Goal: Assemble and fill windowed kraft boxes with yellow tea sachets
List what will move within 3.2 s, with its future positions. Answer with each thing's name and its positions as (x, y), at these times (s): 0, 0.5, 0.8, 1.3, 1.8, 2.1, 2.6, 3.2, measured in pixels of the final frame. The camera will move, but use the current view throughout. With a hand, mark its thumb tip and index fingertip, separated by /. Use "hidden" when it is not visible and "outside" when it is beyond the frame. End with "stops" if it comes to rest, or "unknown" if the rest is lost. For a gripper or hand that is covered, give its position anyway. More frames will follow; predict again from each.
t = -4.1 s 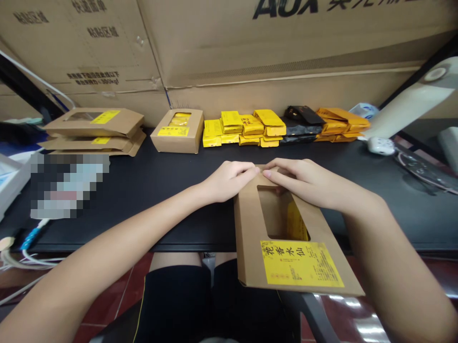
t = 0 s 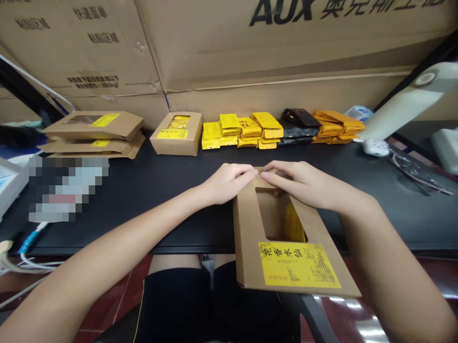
windowed kraft box with yellow label: (285, 231) (285, 231) (285, 231) (284, 232) (283, 234) (285, 234) (277, 225) (283, 228)
left hand: (257, 170)/(248, 186) (258, 170)/(248, 186) (257, 170)/(249, 186) (258, 170)/(250, 186) (257, 170)/(253, 186) (257, 172)/(253, 186) (253, 167)/(256, 176) (262, 180)/(260, 186)

